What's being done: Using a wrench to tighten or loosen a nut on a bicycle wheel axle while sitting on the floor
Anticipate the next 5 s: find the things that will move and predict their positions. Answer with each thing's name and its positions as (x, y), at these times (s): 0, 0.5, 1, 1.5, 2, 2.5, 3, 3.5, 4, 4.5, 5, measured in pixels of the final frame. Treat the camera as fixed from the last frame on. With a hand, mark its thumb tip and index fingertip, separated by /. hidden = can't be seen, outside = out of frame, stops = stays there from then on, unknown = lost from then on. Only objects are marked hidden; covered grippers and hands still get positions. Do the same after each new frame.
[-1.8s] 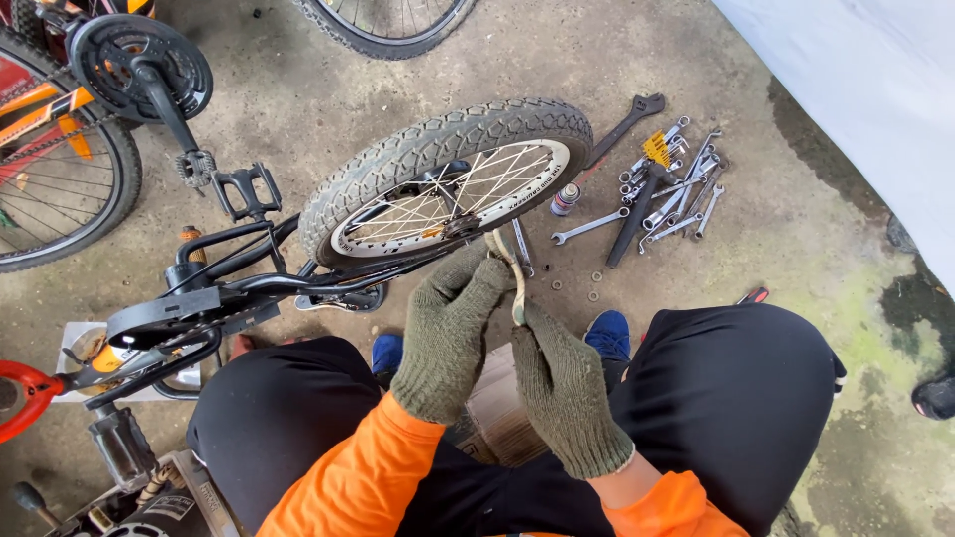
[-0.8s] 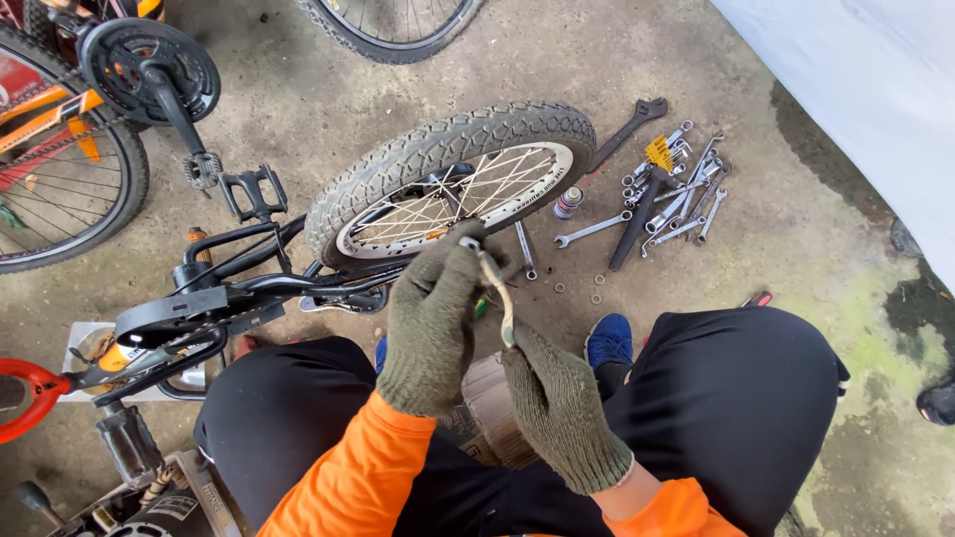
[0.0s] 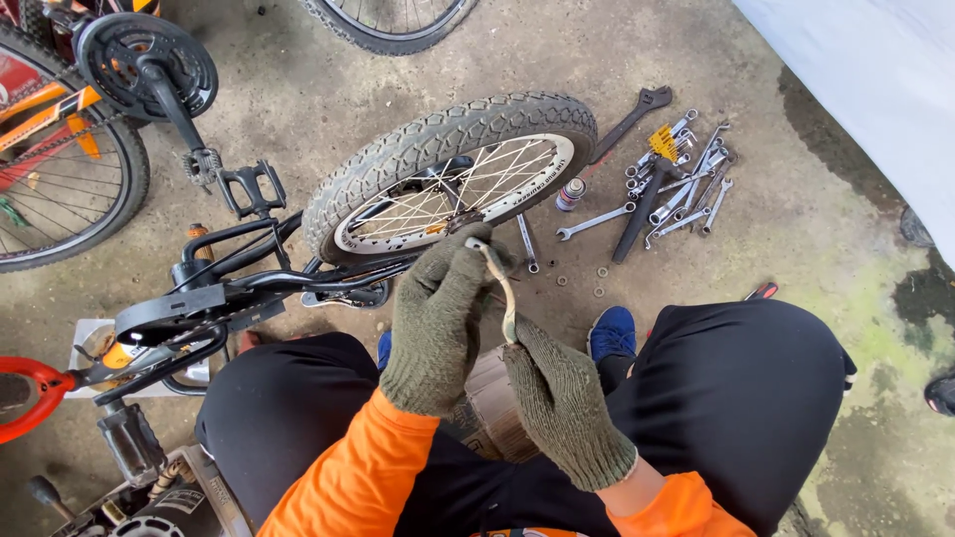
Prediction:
old white and green toothbrush: (510, 306) (510, 305) (509, 305) (515, 295) (517, 290) (538, 303) (528, 268) (504, 250) (497, 239) (501, 226) (493, 228)
left hand: (470, 253)/(488, 230) (475, 257)/(494, 234) (479, 257)/(497, 235) (466, 250)/(480, 226) (468, 249)/(489, 226) (493, 236)/(493, 229) (502, 250)/(505, 248) (478, 239)/(478, 211) (458, 260)/(446, 243) (463, 245)/(458, 223) (465, 244)/(453, 226)
right hand: (509, 357)/(507, 319) (512, 352)/(506, 321) (508, 356)/(506, 317) (527, 337)/(524, 284) (524, 331)/(521, 285) (529, 318)/(537, 288) (519, 269)/(526, 245) (487, 264)/(503, 246) (484, 257)/(487, 245) (476, 244)/(480, 236) (469, 242)/(479, 243)

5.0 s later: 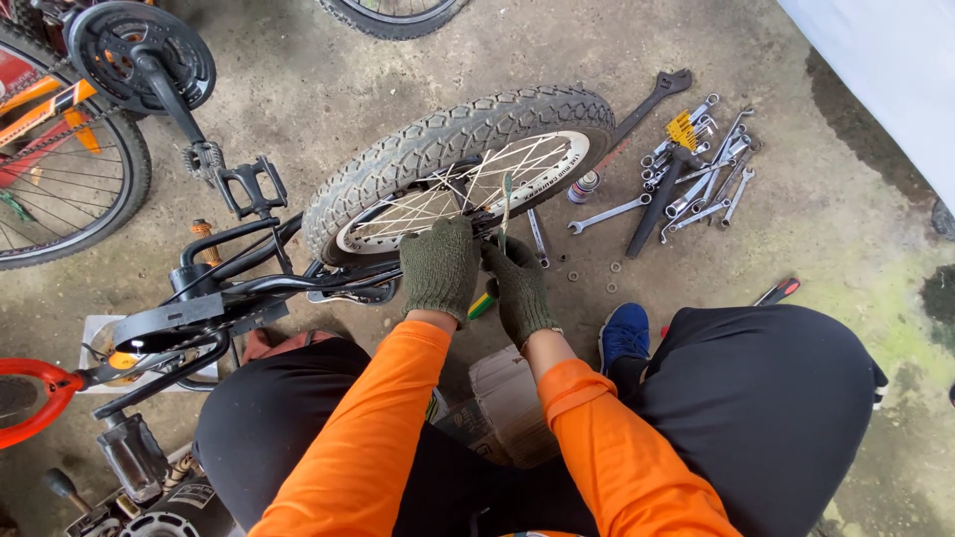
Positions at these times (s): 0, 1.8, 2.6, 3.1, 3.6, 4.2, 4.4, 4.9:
old white and green toothbrush: (504, 227) (590, 223) (557, 249) (541, 261) (536, 287) (545, 307) (543, 288) (540, 286)
small silver axle nut: (573, 274) (573, 274) hidden hidden (574, 250) (578, 263) (580, 266) (562, 251)
left hand: (475, 241)/(462, 222) (575, 273)/(586, 207) unknown
right hand: (480, 243)/(490, 241) (576, 304)/(586, 296) (565, 283)/(574, 280) (556, 294)/(558, 291) (601, 268)/(590, 250) (590, 283)/(585, 257) (583, 300)/(593, 212) (560, 321)/(544, 288)

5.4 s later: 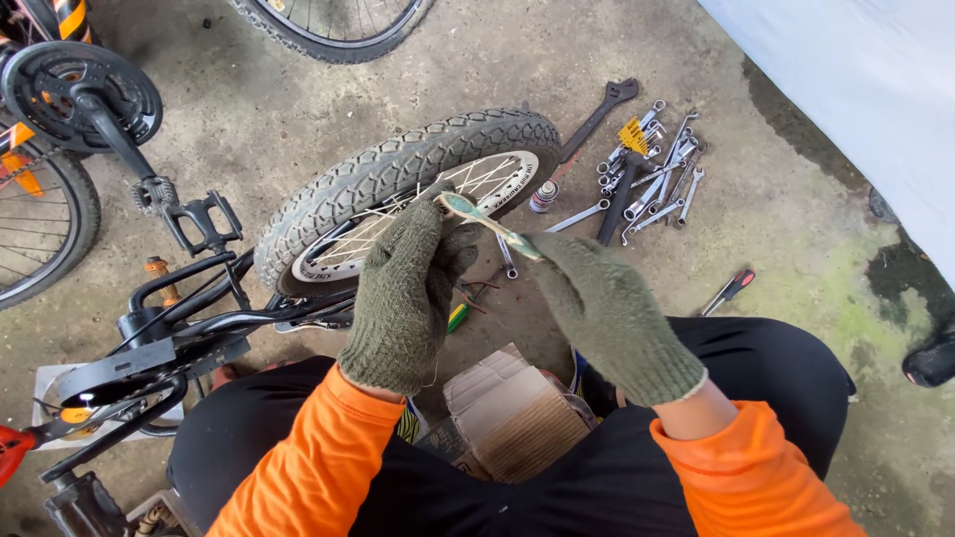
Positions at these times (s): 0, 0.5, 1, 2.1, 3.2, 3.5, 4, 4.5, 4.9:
old white and green toothbrush: (515, 240) (508, 258) (501, 260) (482, 265) (473, 273) (470, 268) (477, 249) (473, 255) (478, 248)
small silver axle nut: (474, 231) (447, 214) (451, 218) (432, 221) (408, 210) (417, 223) (399, 209) (380, 200) (391, 200)
left hand: (442, 233)/(452, 190) (433, 229)/(458, 194) (444, 234)/(458, 194) (431, 229)/(452, 198) (424, 230)/(441, 200) (418, 235)/(430, 194) (393, 218)/(401, 169) (388, 216)/(392, 178) (399, 219)/(399, 179)
right hand: (534, 274)/(530, 234) (521, 294)/(513, 254) (519, 309)/(502, 268) (499, 312)/(486, 278) (492, 324)/(478, 290) (489, 316)/(470, 286) (496, 292)/(484, 257) (501, 294)/(490, 258) (507, 290)/(497, 250)

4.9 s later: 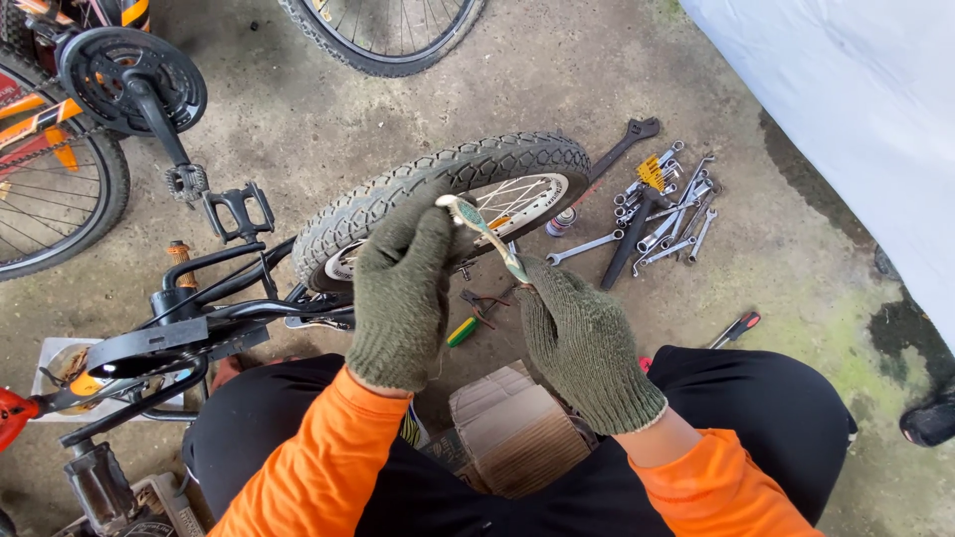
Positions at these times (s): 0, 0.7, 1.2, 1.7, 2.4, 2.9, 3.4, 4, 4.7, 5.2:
small silver axle nut: (446, 203) (458, 207) (446, 204) (476, 214) (467, 215) (476, 209) (468, 204) (469, 206) (474, 209) (463, 201)
left hand: (443, 223)/(446, 187) (458, 227)/(468, 197) (450, 219)/(460, 189) (476, 225)/(496, 209) (471, 224)/(468, 198) (473, 225)/(466, 188) (480, 220)/(480, 190) (467, 219)/(468, 186) (473, 223)/(478, 196) (461, 215)/(471, 190)
right hand: (533, 303)/(528, 264) (533, 299)/(528, 266) (539, 310)/(529, 267) (529, 306)/(519, 274) (516, 322)/(507, 287) (533, 297)/(526, 266) (529, 313)/(518, 276) (528, 309)/(518, 273) (521, 314)/(513, 277) (514, 319)/(502, 284)

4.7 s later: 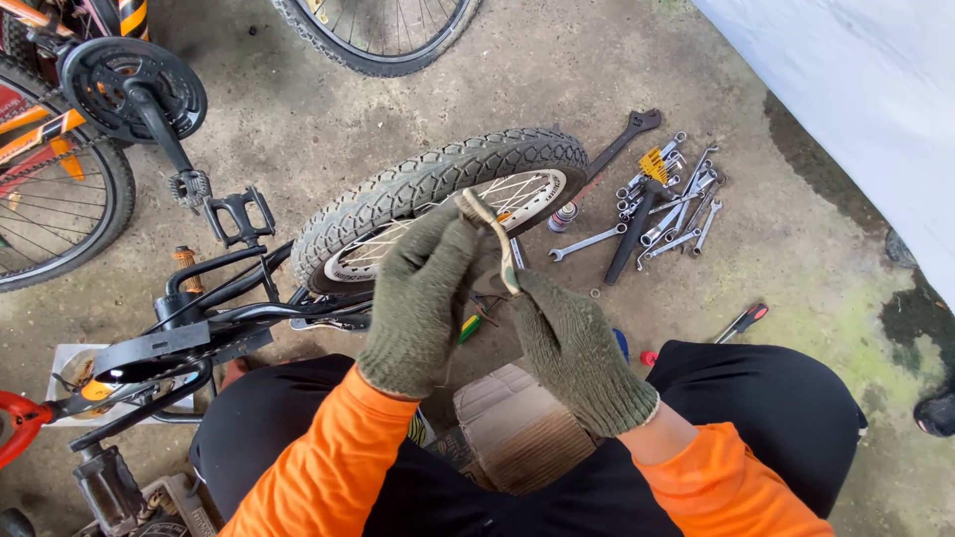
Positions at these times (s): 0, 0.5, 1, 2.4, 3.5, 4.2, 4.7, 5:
old white and green toothbrush: (507, 267) (497, 274) (505, 261) (492, 276) (490, 276) (505, 268) (492, 281) (490, 281)
small silver axle nut: (464, 209) (453, 202) (456, 203) (445, 200) (454, 207) (472, 207) (454, 206) (452, 204)
left hand: (463, 223)/(468, 196) (451, 215)/(461, 190) (458, 223)/(469, 195) (434, 213)/(458, 184) (450, 222)/(458, 196) (478, 232)/(483, 209) (456, 221)/(463, 196) (451, 217)/(457, 192)
right hand: (517, 312)/(507, 275) (510, 317)/(497, 283) (517, 305)/(500, 281) (499, 324)/(491, 288) (491, 321)/(482, 288) (497, 314)/(493, 283) (484, 325)/(483, 291) (491, 332)/(484, 303)

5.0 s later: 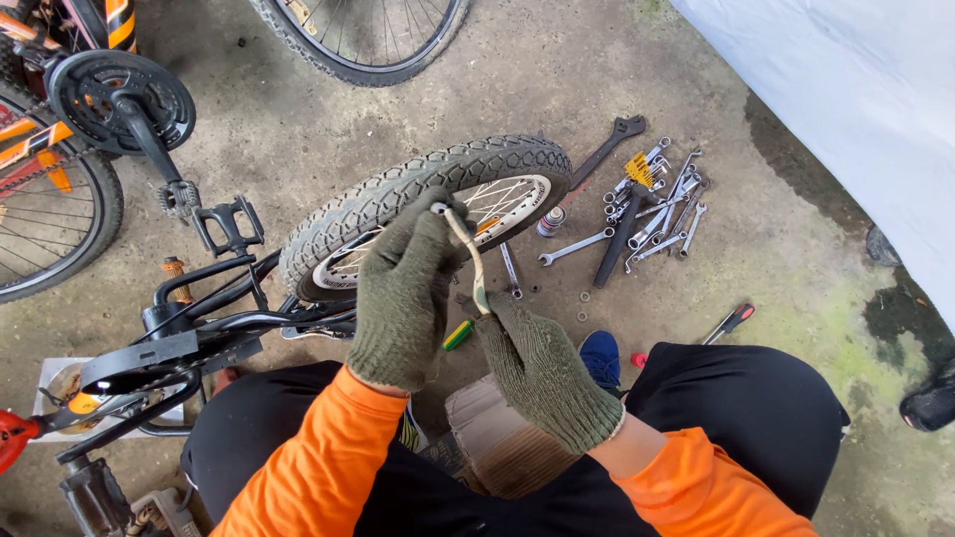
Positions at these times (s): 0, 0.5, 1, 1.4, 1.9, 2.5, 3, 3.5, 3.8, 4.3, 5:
old white and green toothbrush: (479, 285) (483, 285) (494, 275) (501, 264) (504, 261) (494, 271) (493, 270) (494, 266) (491, 276) (485, 290) (487, 287)
small silver axle nut: (439, 209) (442, 213) (469, 228) (463, 219) (451, 217) (425, 209) (429, 213) (444, 218) (443, 214) (428, 208) (445, 215)
left hand: (438, 221)/(444, 197) (439, 224)/(445, 197) (467, 236)/(470, 211) (456, 228)/(460, 199) (446, 228)/(443, 198) (427, 216)/(433, 186) (428, 226)/(438, 201) (443, 235)/(455, 213) (450, 217)/(453, 197) (429, 216)/(435, 191) (455, 217)/(453, 190)
right hand: (481, 336)/(474, 307) (489, 331)/(481, 298) (497, 327)/(490, 293) (506, 311)/(499, 271) (522, 303)/(514, 264) (519, 314)/(507, 273) (517, 313)/(503, 269) (503, 317)/(501, 273) (509, 326)/(497, 299) (511, 327)/(501, 323) (506, 314)/(493, 320)

